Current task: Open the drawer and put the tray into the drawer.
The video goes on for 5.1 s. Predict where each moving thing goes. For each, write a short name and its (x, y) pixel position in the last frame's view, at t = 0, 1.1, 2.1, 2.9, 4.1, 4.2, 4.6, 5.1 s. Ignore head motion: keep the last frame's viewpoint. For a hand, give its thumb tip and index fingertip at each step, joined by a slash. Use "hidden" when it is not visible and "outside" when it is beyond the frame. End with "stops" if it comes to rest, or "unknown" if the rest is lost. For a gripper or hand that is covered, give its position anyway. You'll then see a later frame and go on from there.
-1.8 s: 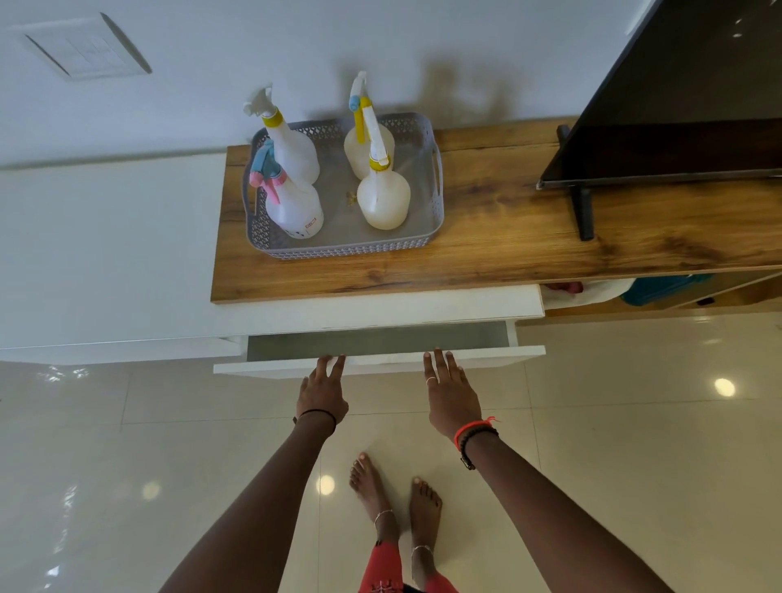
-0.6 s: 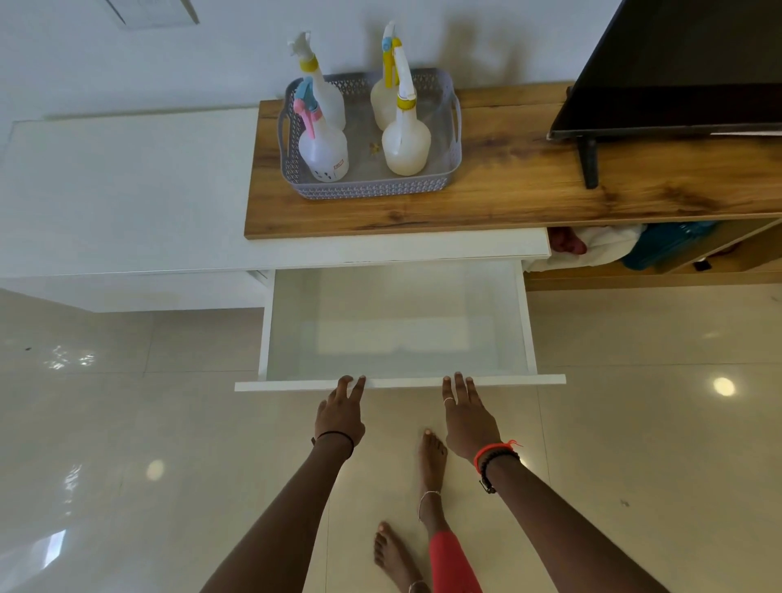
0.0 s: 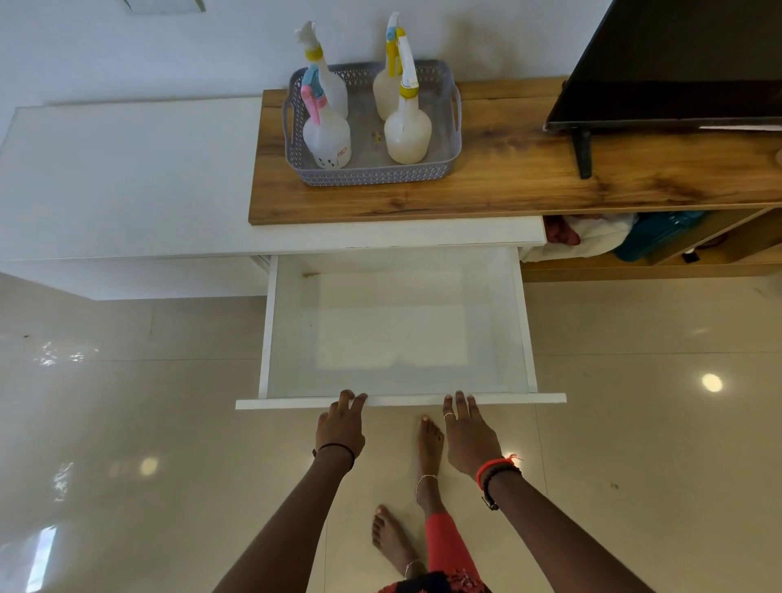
white drawer: (400, 330) (400, 344) (399, 351) stops
grey plastic tray with four spray bottles: (373, 125) (373, 125) (373, 125) (375, 125) (379, 142) (379, 145) (382, 167) (389, 210)
left hand: (347, 426)/(363, 391) (343, 426)/(364, 404) (305, 221)/(306, 209) (281, 101)/(286, 110) (289, 134)/(298, 134) (290, 138)/(299, 139) (291, 160)/(298, 158) (289, 211)/(297, 201)
right hand: (458, 429)/(448, 391) (460, 419)/(450, 409) (486, 201)/(480, 195) (460, 100)/(457, 105) (464, 127)/(458, 127) (465, 131)/(459, 130) (467, 145)/(465, 149) (481, 190)/(477, 190)

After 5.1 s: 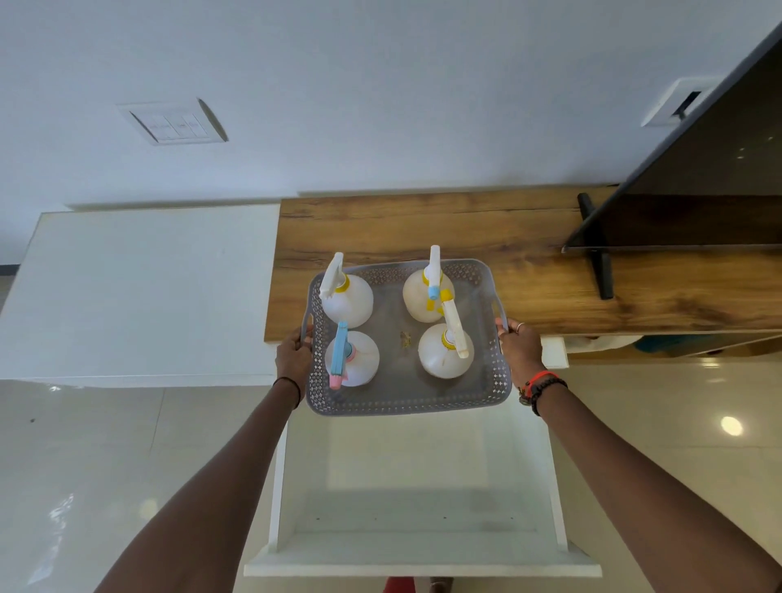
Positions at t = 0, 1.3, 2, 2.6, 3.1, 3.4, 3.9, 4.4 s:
grey plastic tray with four spray bottles: (406, 337) (419, 475) (411, 461) (413, 445) (416, 438) stops
left hand: (306, 346)/(313, 331) (312, 478)/(320, 466) (323, 463)/(328, 456) (337, 445)/(343, 439) (343, 441)/(349, 433) (345, 444)/(351, 434) (346, 453)/(337, 440) (358, 509)/(363, 514)
right hand: (501, 326)/(496, 321) (525, 479)/(514, 461) (500, 463)/(494, 451) (489, 450)/(484, 441) (485, 441)/(482, 434) (487, 441)/(484, 434) (499, 448)/(497, 436) (496, 504)/(489, 491)

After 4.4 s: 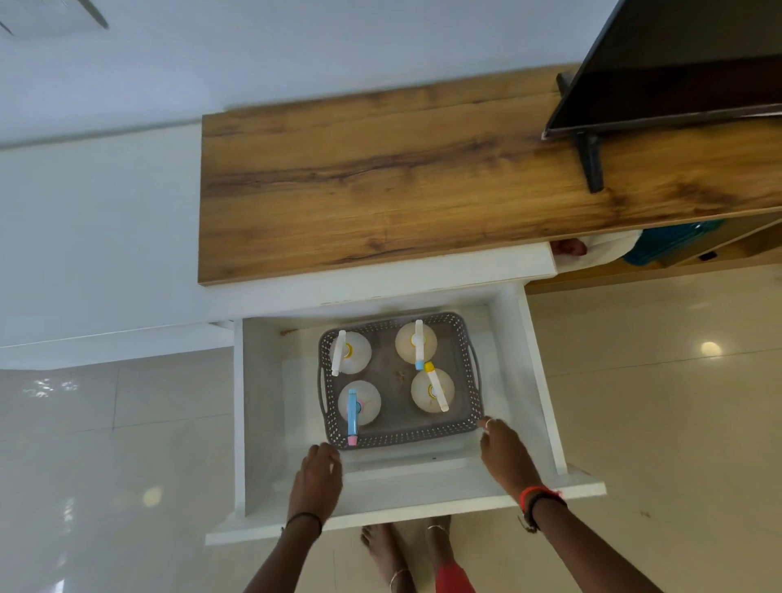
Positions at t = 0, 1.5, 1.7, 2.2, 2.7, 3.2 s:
white drawer: (393, 413) (388, 381) (386, 371) (386, 353) (384, 337) (383, 314)
grey plastic tray with four spray bottles: (400, 380) (392, 345) (391, 335) (390, 325) (390, 316) hidden
left hand: (333, 458)/(340, 462) (364, 461)/(340, 478) (351, 430)/(362, 449) (311, 410)/(354, 412) (315, 369)/(347, 375) (307, 337)/(341, 339)
right hand: (487, 434)/(479, 422) (443, 443)/(458, 450) (445, 430)/(453, 445) (462, 413)/(459, 396) (456, 388)/(459, 365) (451, 339)/(450, 324)

